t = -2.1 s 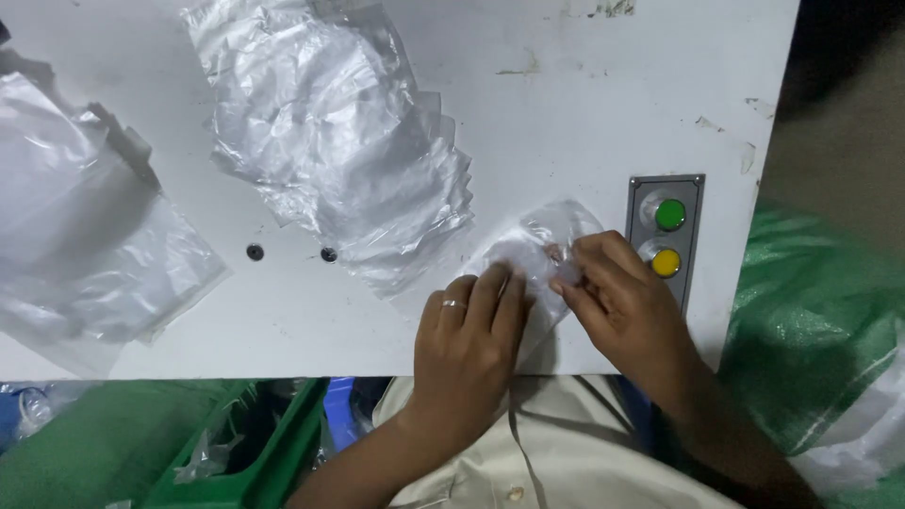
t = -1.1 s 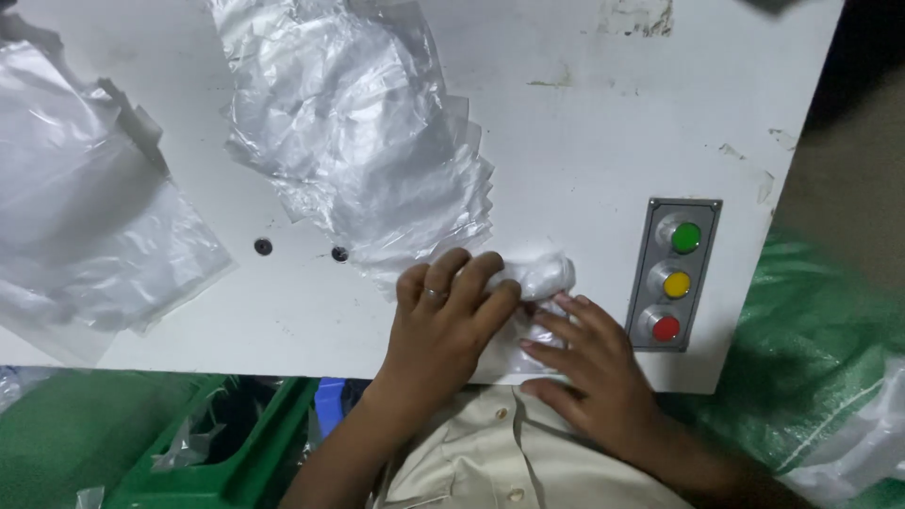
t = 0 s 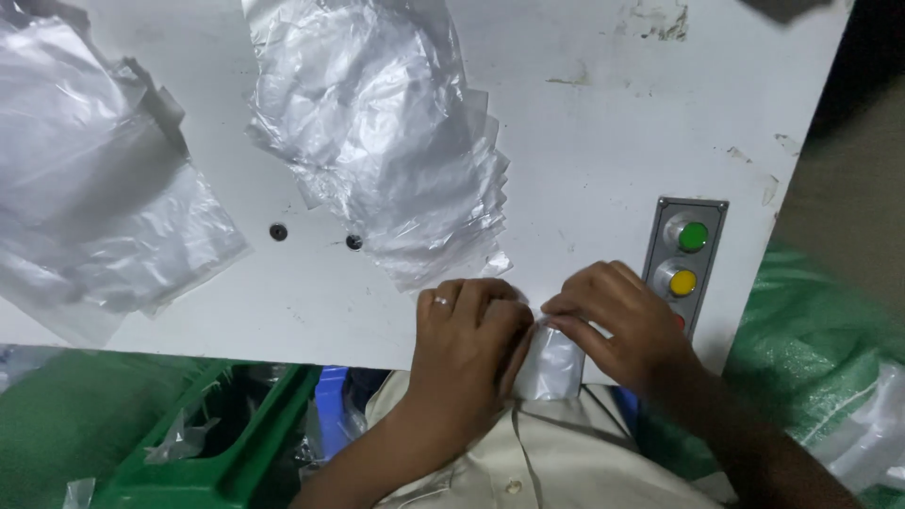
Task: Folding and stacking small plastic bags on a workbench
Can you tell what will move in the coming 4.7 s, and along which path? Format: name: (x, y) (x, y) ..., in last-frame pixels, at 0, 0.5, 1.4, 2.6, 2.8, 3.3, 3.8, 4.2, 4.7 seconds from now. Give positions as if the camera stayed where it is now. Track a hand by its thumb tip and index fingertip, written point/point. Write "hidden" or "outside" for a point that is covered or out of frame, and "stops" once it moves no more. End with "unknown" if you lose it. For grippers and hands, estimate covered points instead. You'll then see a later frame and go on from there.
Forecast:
folded packet of plastic bags: (540, 353) (566, 239) (572, 240) (658, 148) stops
stack of clear plastic bags: (382, 141) (382, 141) (382, 141) (382, 141) (382, 141) (410, 152) (510, 375) (491, 366) (514, 355)
left hand: (510, 338)/(523, 319) (600, 323)/(587, 327) (606, 313)/(609, 328) (333, 246)/(328, 234) (313, 168)/(239, 150) (364, 200)/(347, 208) (471, 436)/(462, 450) (450, 379)/(429, 406) (448, 382)/(462, 348)

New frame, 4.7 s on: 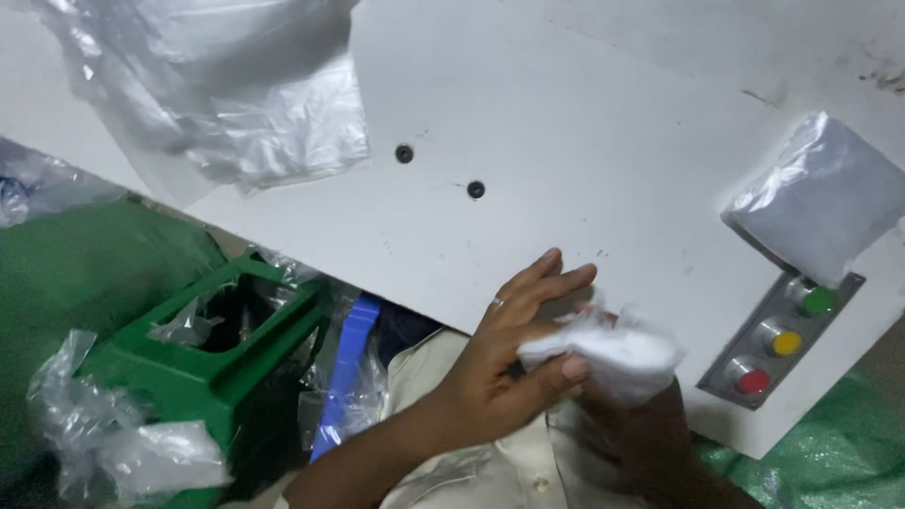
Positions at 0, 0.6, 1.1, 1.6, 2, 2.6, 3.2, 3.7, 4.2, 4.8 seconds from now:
stack of clear plastic bags: (608, 353) (666, 334) (598, 318) (560, 293) (543, 268) (584, 243) (598, 260) (579, 323) (571, 333) (564, 336)
single clear plastic bag: hidden (358, 162) (516, 233) (555, 229) (528, 238) (599, 243) (609, 259) (591, 321) (582, 331) (575, 332)
left hand: (572, 358)/(588, 329) (332, 135)/(317, 157) (529, 288)/(525, 289) (609, 298)/(587, 310) (616, 311)/(590, 301) (601, 299)/(645, 251) (590, 252)/(595, 235) (575, 297)/(567, 288) (581, 308)/(575, 285) (567, 290)/(561, 279)
right hand: (567, 373)/(588, 322) (638, 348)/(670, 308) (575, 329)/(586, 296) (574, 349)/(568, 321) (566, 371)/(580, 333) (658, 289)/(671, 257) (553, 371)/(583, 323) (580, 337)/(653, 265) (584, 331)/(632, 275) (597, 316)/(607, 286)

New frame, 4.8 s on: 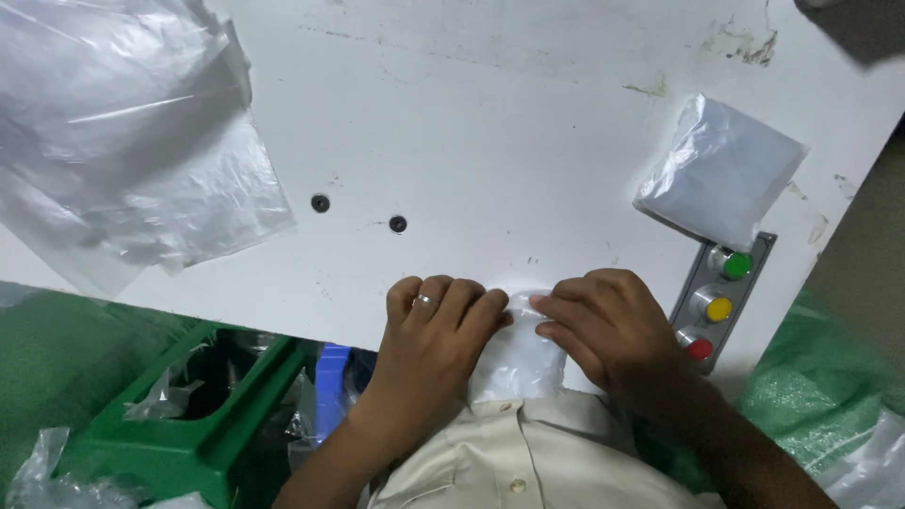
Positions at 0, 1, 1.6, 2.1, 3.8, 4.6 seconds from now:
stack of clear plastic bags: (518, 346) (486, 290) (494, 275) (513, 262) (714, 190) (714, 190)
stack of clear plastic bags: hidden hidden hidden hidden outside (681, 342)
left hand: (500, 309)/(494, 298) (497, 382)/(487, 380) (527, 378)/(520, 371) (558, 344)/(557, 350) outside (491, 263)/(404, 194)
right hand: (539, 325)/(542, 295) outside outside (696, 256)/(695, 294) outside (728, 429)/(751, 396)

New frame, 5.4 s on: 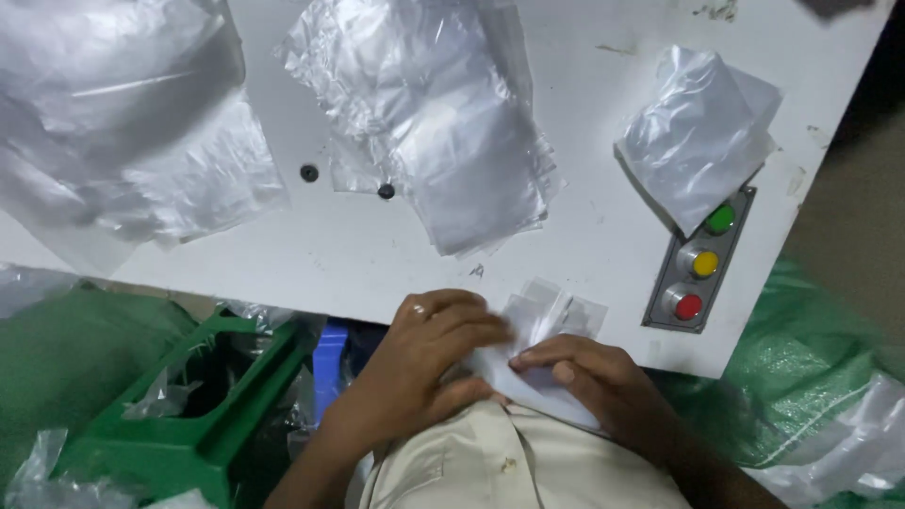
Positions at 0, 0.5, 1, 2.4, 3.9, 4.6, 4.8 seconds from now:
stack of clear plastic bags: (544, 361) (585, 275) (575, 289) (557, 286) (579, 296) (525, 283) (509, 265)
single clear plastic bag: hidden hidden hidden (479, 265) (511, 246) (479, 254) (509, 265)
left hand: (505, 389)/(501, 343) (527, 339)/(519, 270) (372, 259)/(372, 245) (474, 270)/(473, 267) (498, 252)/(503, 265) (539, 282)/(529, 267) (644, 355)/(630, 335)
right hand: (559, 371)/(522, 364) (579, 309)/(631, 269) (553, 310)/(547, 280) (551, 285)/(562, 259) (574, 299)/(581, 270) (545, 319)/(519, 282) (556, 325)/(535, 313)

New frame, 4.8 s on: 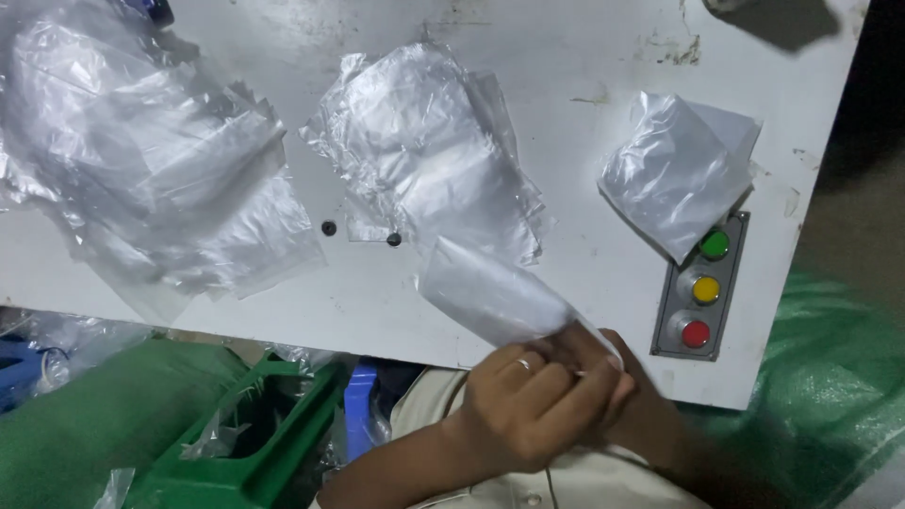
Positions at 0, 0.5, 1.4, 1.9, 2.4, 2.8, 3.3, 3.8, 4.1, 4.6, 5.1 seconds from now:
stack of clear plastic bags: (502, 300) (575, 283) (562, 344) (555, 342) (547, 355) (545, 359) (502, 320) (513, 309) (538, 307) (593, 363) (639, 230)
single clear plastic bag: (502, 300) (582, 279) (570, 337) (558, 334) (548, 345) (544, 350) hidden hidden hidden hidden hidden
left hand: (621, 380)/(608, 361) (585, 326)/(585, 283) (571, 339)/(564, 308) (538, 315)/(540, 300) (527, 318)/(522, 313) (537, 335)/(529, 329) (519, 375)/(508, 369) (533, 369)/(527, 360) (571, 368)/(569, 361) (565, 352)/(549, 341) (385, 209)/(346, 198)
right hand: (553, 355)/(534, 344) (614, 305)/(623, 275) (572, 362)/(624, 276) (559, 351)/(589, 296) (568, 336)/(565, 309) (574, 333)/(571, 305) outside outside/(835, 24) (631, 308)/(653, 338) (595, 363)/(597, 326) (579, 211)/(597, 156)

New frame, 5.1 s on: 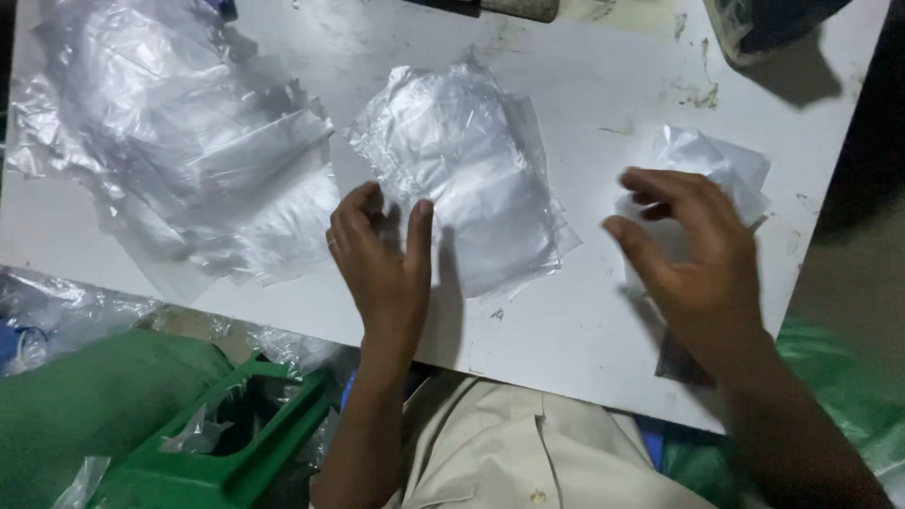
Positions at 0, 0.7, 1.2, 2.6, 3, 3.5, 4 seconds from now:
stack of clear plastic bags: (464, 177) (532, 272) (541, 374) (563, 314) (555, 296) (517, 335) (503, 306)
single clear plastic bag: hidden hidden hidden (375, 221) (460, 282) (450, 274) (502, 302)
left hand: (426, 205)/(387, 192) (478, 294)/(478, 282) (505, 385)/(474, 417) (390, 265)/(382, 263) (470, 277)/(475, 295) (537, 316)/(517, 316) (585, 352)/(569, 341)
right hand: (609, 222)/(629, 173) (556, 324)/(575, 213) (544, 449)/(536, 357) (546, 334)/(560, 288) (545, 306)/(554, 277) (539, 343)/(518, 304) (549, 348)/(544, 354)

